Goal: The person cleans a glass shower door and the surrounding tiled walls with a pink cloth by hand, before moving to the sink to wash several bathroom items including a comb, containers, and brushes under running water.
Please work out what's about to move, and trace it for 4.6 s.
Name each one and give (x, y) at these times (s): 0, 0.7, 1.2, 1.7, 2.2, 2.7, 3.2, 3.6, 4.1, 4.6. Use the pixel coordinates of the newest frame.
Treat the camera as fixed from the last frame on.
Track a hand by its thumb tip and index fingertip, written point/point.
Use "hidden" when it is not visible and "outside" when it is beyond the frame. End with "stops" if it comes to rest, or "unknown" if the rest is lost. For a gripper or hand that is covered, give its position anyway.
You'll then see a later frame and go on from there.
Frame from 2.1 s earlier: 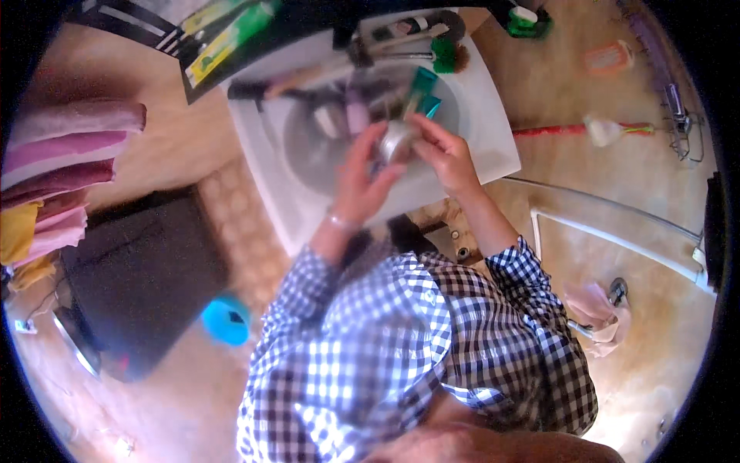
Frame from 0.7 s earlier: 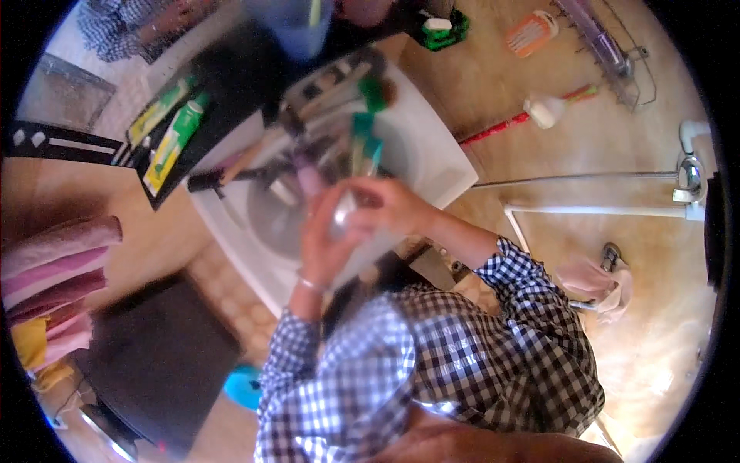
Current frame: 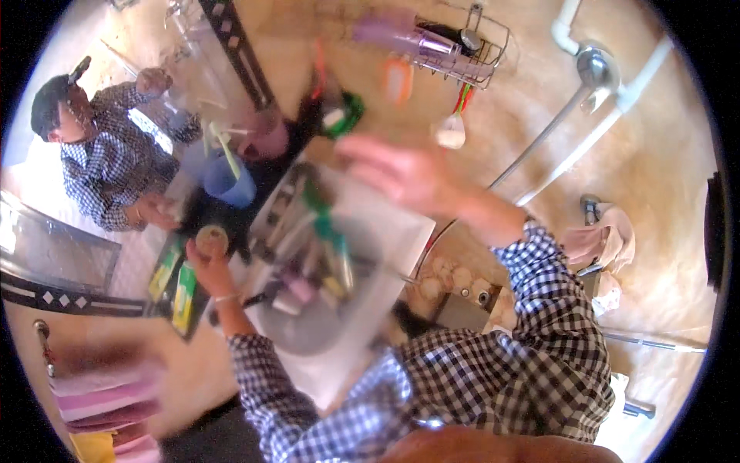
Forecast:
translucent purple bottle: (405, 36) (392, 28) (338, 273) (312, 312) (313, 326) (310, 315) (296, 334) (296, 334) (296, 317) (300, 306)
black and red electric shaver: (449, 35) (449, 35) (449, 35) (438, 46) (422, 33) (329, 235) (326, 309) (317, 309) (320, 286) (302, 313)
left hand: (213, 240)/(195, 237) (222, 256)/(204, 250) (349, 281)/(325, 251) (318, 320)/(301, 313) (301, 332)/(290, 328) (305, 327)/(300, 322) (333, 319)/(318, 300) (323, 315)/(318, 301) (327, 313)/(324, 309) (319, 312)/(319, 308)
right hand: (360, 170)/(347, 142) (433, 26)/(423, 16) (351, 266)/(342, 257) (469, 43)/(440, 25) (445, 40)/(435, 23) (360, 228)/(347, 216) (352, 302)/(333, 292) (337, 288)/(331, 287) (343, 284)/(337, 273) (337, 307)/(324, 293)

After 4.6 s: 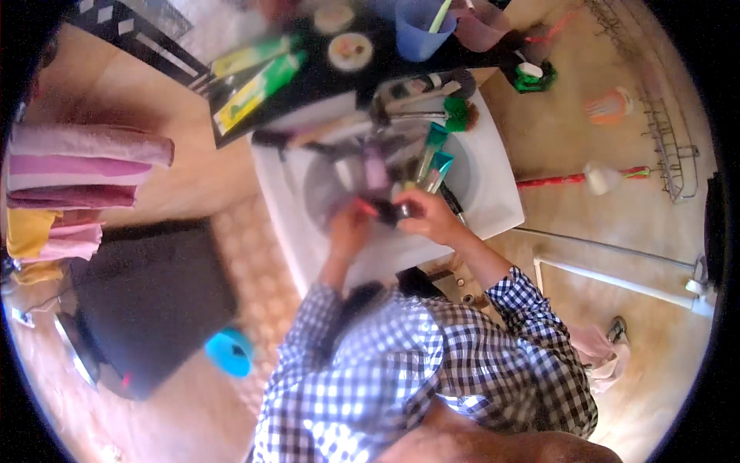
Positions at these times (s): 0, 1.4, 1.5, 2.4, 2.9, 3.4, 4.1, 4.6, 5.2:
black and red electric shaver: (384, 210) hidden hidden (350, 45) (350, 45) (350, 45) (350, 45) hidden hidden
pink soap bar: (623, 51) (623, 51) (623, 51) (623, 51) (623, 51) hidden hidden (585, 193) (560, 207)
white mesh soap pouch with green cord: (601, 177) (601, 177) (601, 177) (601, 177) (601, 177) (601, 177) (601, 177) (601, 177) (574, 119)
left hand: (367, 216)/(369, 213) (367, 221)/(368, 215) (365, 216)/(366, 209) (230, 168)/(219, 163) (216, 180)/(201, 175) (237, 206)/(224, 201) (319, 206)/(311, 196) (549, 155)/(551, 147) (565, 94)/(563, 90)
right hand: (405, 225)/(400, 202) (420, 79)/(415, 61) (417, 73)/(413, 50) (416, 163)/(415, 144) (638, 74)/(637, 62) (611, 35)/(615, 48) (675, 106)/(676, 93) (590, 192)/(589, 184) (559, 195)/(561, 188)

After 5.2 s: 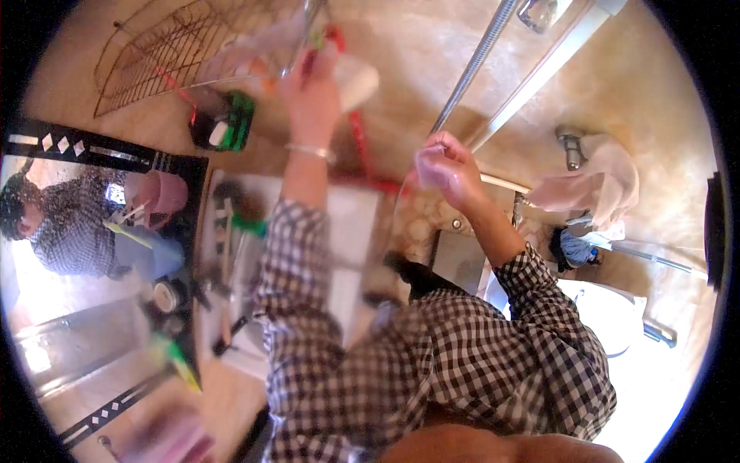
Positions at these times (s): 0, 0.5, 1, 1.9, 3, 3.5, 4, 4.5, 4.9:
pink soap bar: (435, 169) (381, 179) (379, 205) (375, 207) (378, 197) (371, 191) (366, 210) hidden hidden
white mesh soap pouch with green cord: (353, 83) (361, 188) (362, 213) (357, 211) (362, 211) (354, 205) (350, 207) (347, 200) (346, 197)
left hand: (331, 58)/(328, 55) (362, 161)/(360, 163) (358, 199)/(354, 200) (360, 207)/(361, 205) (356, 207)/(352, 209) (354, 213)/(357, 213) (349, 217)/(354, 220) stops
right hand: (424, 158)/(422, 146) (372, 173)/(372, 168) (369, 204)/(367, 202) (367, 206)/(367, 203) (371, 200)/(368, 190) (375, 187)/(371, 176) (367, 211)/(363, 200) (365, 219)/(361, 213) (365, 223)/(361, 216)

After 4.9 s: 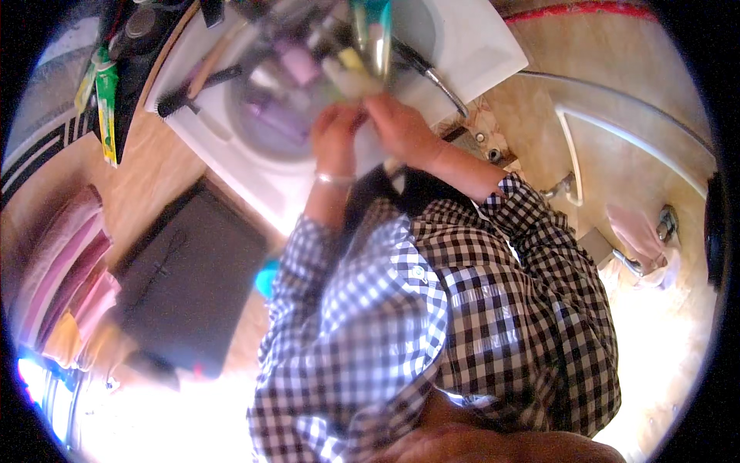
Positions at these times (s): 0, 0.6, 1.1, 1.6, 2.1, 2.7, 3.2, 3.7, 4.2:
white mesh soap pouch with green cord: (351, 80) (347, 77) (342, 76) (337, 81) (335, 78) (329, 78) (341, 77) stops
left hand: (352, 112)/(354, 106) (350, 112)/(352, 108) (350, 117)/(349, 107) (337, 111)/(338, 111) (324, 113)/(321, 114) (334, 108)/(322, 98) (340, 103)/(332, 86) (344, 105)/(348, 102) (343, 102)/(350, 101)
right hand: (372, 121)/(368, 110) (368, 118)/(364, 108) (366, 116)/(364, 108) (356, 120)/(356, 116) (361, 107)/(356, 100) (357, 109)/(348, 89) (362, 93)/(359, 84) (360, 86)/(361, 80) (359, 102)/(354, 87)

